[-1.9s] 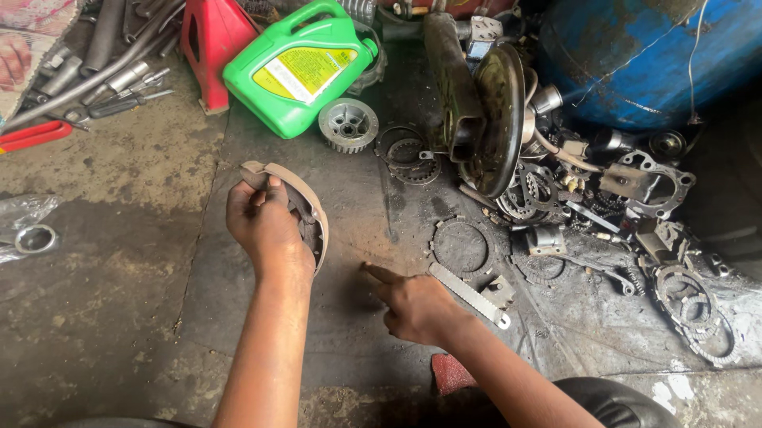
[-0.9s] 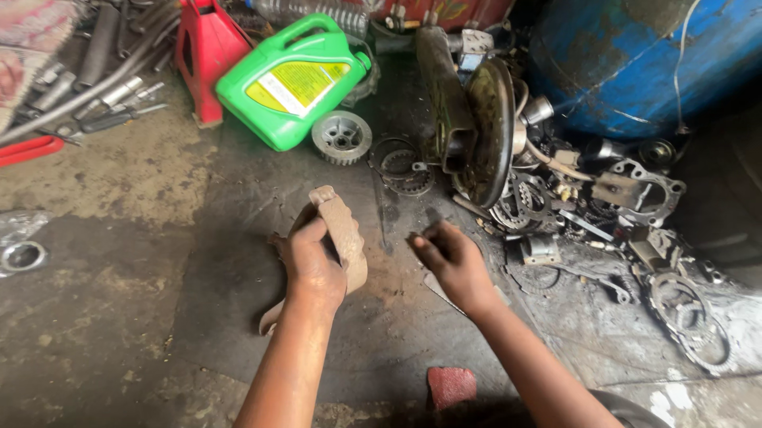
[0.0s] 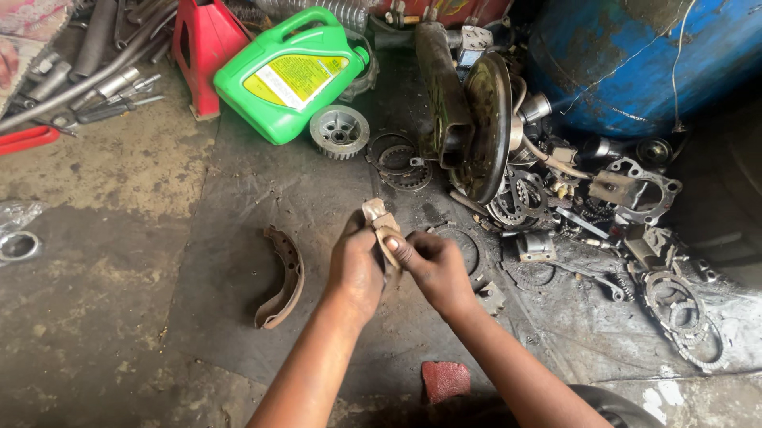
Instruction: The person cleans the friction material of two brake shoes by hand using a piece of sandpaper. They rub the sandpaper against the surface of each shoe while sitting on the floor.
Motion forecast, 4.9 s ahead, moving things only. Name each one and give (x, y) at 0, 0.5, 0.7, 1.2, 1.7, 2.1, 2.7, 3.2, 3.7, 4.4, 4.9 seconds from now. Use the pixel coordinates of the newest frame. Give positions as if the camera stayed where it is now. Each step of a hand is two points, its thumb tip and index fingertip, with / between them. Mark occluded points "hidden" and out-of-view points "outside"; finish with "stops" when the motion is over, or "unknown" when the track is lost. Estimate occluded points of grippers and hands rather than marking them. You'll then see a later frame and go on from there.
curved brake shoe with tan lining: (386, 235) (382, 237) (397, 244) (393, 227) (406, 251) (414, 251) (390, 241) (367, 248) (341, 266) (363, 249) (374, 256)
small folded piece of sandpaper: (389, 246) (385, 252) (400, 237) (404, 254) (417, 241) (430, 243) (434, 218) (414, 238) (425, 263) (416, 258) (410, 284)
left hand: (374, 235)/(383, 209) (379, 221)/(386, 214) (384, 209)/(400, 215) (371, 201)/(394, 194) (391, 220)/(411, 218) (400, 219)/(418, 228) (375, 200)/(380, 214) (346, 217)/(360, 222) (323, 228)/(317, 247) (323, 214)/(342, 208) (334, 222)/(355, 219)
right hand: (388, 246)/(396, 260) (391, 253)/(389, 266) (408, 237)/(400, 260) (400, 248)/(403, 263) (414, 240)/(414, 271) (427, 244)/(428, 271) (431, 220)/(430, 220) (411, 249)/(410, 242) (422, 263)/(417, 265) (411, 267)/(415, 260) (407, 291)/(410, 283)

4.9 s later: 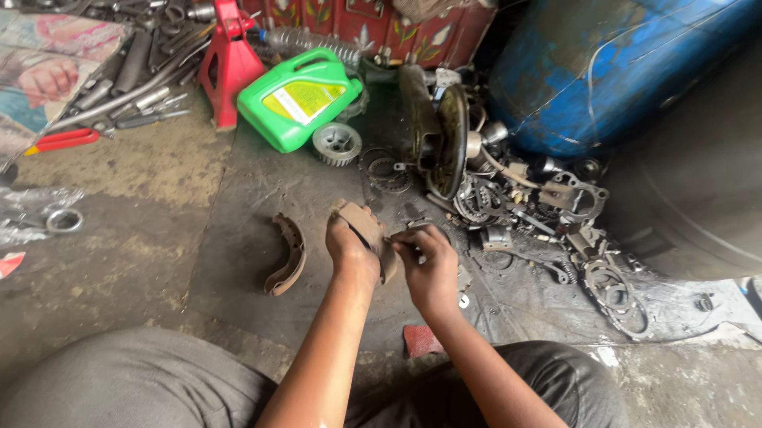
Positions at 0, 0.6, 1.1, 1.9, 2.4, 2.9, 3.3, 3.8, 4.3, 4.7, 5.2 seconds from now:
curved brake shoe with tan lining: (369, 232) (378, 226) (393, 226) (409, 220) (400, 221) (412, 226) (400, 226) (401, 227) (404, 228) (405, 243) (405, 228)
small folded piece of sandpaper: (398, 240) (402, 234) (420, 232) (420, 254) (420, 241) (426, 232) (405, 256) (415, 248) (417, 226) (415, 261) (417, 238)
left hand: (339, 204)/(355, 203) (354, 202)/(362, 202) (372, 197)/(378, 193) (408, 191)/(414, 205) (379, 198)/(393, 196) (411, 208)/(412, 214) (387, 198)/(398, 202) (391, 206)/(400, 212) (395, 218)/(403, 223) stops
right hand: (396, 246)/(398, 239) (403, 238)/(405, 231) (414, 230)/(422, 235) (419, 249)/(425, 260) (421, 236)/(426, 241) (429, 224)/(433, 234) (405, 246)/(412, 259) (416, 240)/(422, 251) (418, 229)/(422, 241) (411, 261)/(412, 264) (422, 237)/(428, 246)

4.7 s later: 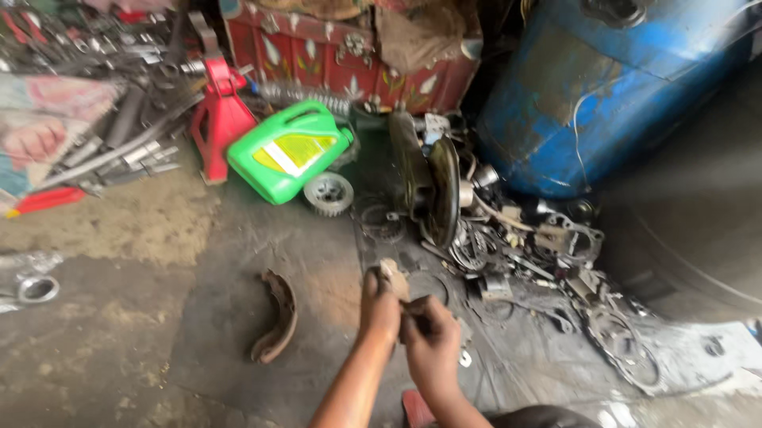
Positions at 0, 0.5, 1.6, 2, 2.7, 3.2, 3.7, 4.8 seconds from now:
curved brake shoe with tan lining: (398, 288) (397, 273) (394, 277) (378, 268) (394, 277) (390, 277) (378, 270) (389, 276)
small folded piece of sandpaper: (408, 310) (410, 287) (409, 276) (410, 283) (402, 306) (401, 289) (390, 281) (406, 275)
left hand: (385, 264)/(393, 259) (388, 265)/(393, 265) (385, 273)/(387, 276) (361, 250)/(372, 246) (382, 257)/(393, 252) (378, 259)/(389, 254) (367, 260)/(375, 253) (379, 260)/(384, 270)
right hand: (405, 310)/(406, 314) (415, 285)/(422, 296) (408, 273)/(413, 283) (404, 277)/(411, 290) (402, 305)/(406, 306) (400, 282)/(411, 295) (391, 277)/(400, 286) (404, 264)/(407, 277)

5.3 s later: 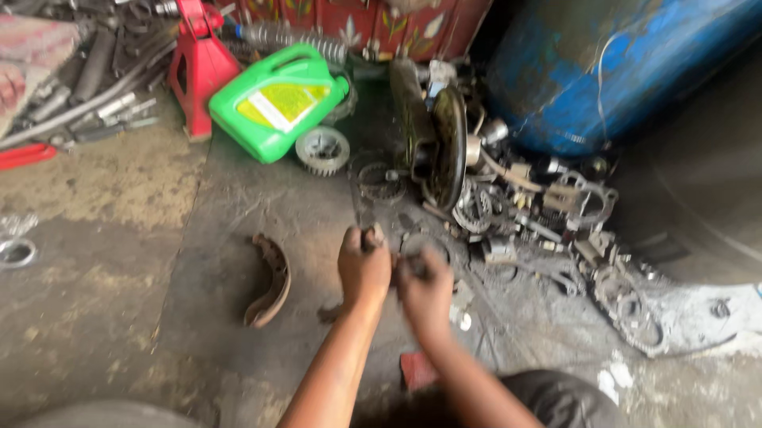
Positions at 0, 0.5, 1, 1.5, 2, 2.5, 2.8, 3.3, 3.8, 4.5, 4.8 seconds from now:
curved brake shoe with tan lining: (380, 245) (372, 249) (389, 259) (390, 252) (384, 259) (384, 259) (387, 259) (387, 249) (388, 254) (385, 257) (381, 251)
small folded piece of sandpaper: (401, 265) (388, 280) (402, 257) (400, 273) (397, 262) (400, 254) (405, 257) (403, 248) (398, 277) (399, 256) (398, 260)
right hand: (399, 255)/(403, 264) (385, 276)/(390, 284) (408, 251)/(408, 258) (402, 262)/(408, 275) (406, 255)/(413, 268) (401, 257)/(406, 270) (407, 255)/(411, 269) (408, 241)/(418, 257) (392, 271)/(400, 281) (402, 249)/(412, 261) (400, 247)/(410, 260)

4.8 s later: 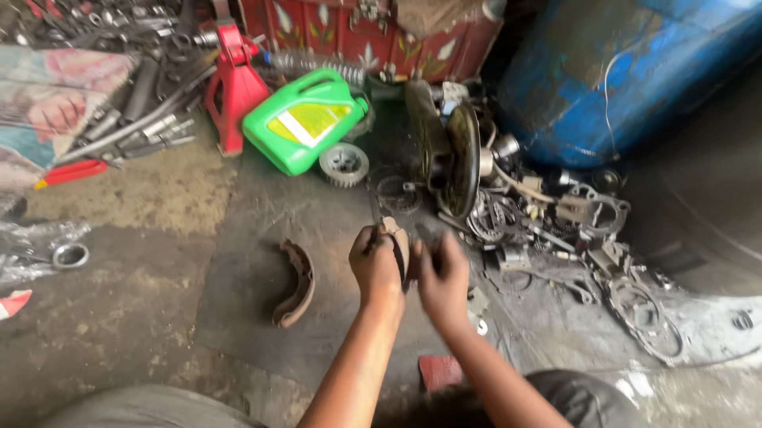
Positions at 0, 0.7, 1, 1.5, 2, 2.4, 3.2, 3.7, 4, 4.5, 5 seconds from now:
curved brake shoe with tan lining: (400, 250) (412, 252) (414, 251) (403, 256) (403, 261) (408, 267) (407, 264) (412, 255) (400, 241) (373, 254) (359, 254)
small folded piece of sandpaper: (416, 258) (424, 245) (425, 241) (416, 250) (416, 284) (420, 252) (412, 288) (477, 245) (477, 243) (478, 241) (486, 248)
left hand: (382, 227)/(390, 235) (396, 234)/(403, 239) (397, 230)/(406, 238) (387, 233)/(393, 235) (387, 232)/(398, 241) (391, 249)/(399, 256) (390, 240)/(402, 244) (399, 231)/(405, 219) (388, 216)/(394, 214) (355, 220)/(346, 228) (334, 243)/(331, 249)
right hand: (418, 245)/(427, 258) (430, 238)/(439, 253) (429, 234)/(439, 246) (420, 241)/(426, 250) (415, 274)/(421, 284) (421, 252)/(428, 267) (409, 288)/(411, 290) (486, 230)/(487, 246) (487, 226)/(489, 239) (488, 224)/(489, 238) (499, 228)/(504, 246)

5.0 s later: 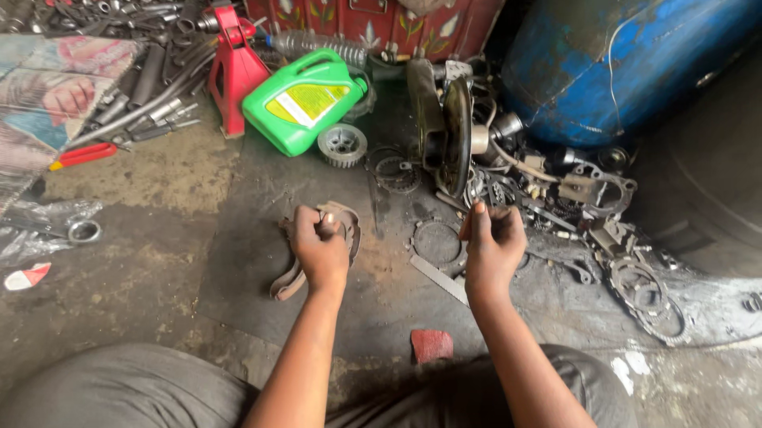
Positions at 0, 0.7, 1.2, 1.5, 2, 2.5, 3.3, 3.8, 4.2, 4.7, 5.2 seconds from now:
curved brake shoe with tan lining: (350, 231) (364, 233) (352, 226) (361, 220) (403, 205) (418, 239) (423, 247) (428, 238) (403, 217) (424, 214) (436, 218)
small folded piece of sandpaper: (468, 224) (459, 223) (405, 248) (397, 239) (448, 221) (496, 225) (477, 217) (458, 205) (433, 217) (436, 208) (449, 233)
left hand: (327, 220)/(323, 225) (342, 221)/(334, 228) (317, 200)/(325, 188) (326, 186)/(336, 178) (349, 195)/(367, 176) (358, 217)/(379, 207) (385, 216)/(407, 224) (434, 270)/(423, 270) (400, 205)/(421, 233) (423, 219)/(434, 235) (435, 230)/(431, 257)
right hand: (481, 204)/(485, 222) (467, 205)/(471, 222) (410, 235)/(396, 241) (403, 229)/(392, 237) (460, 206)/(447, 209) (511, 213)/(491, 210) (490, 202)/(477, 210) (467, 190)/(460, 203) (440, 202)/(436, 210) (442, 197)/(438, 204) (446, 231)/(453, 211)

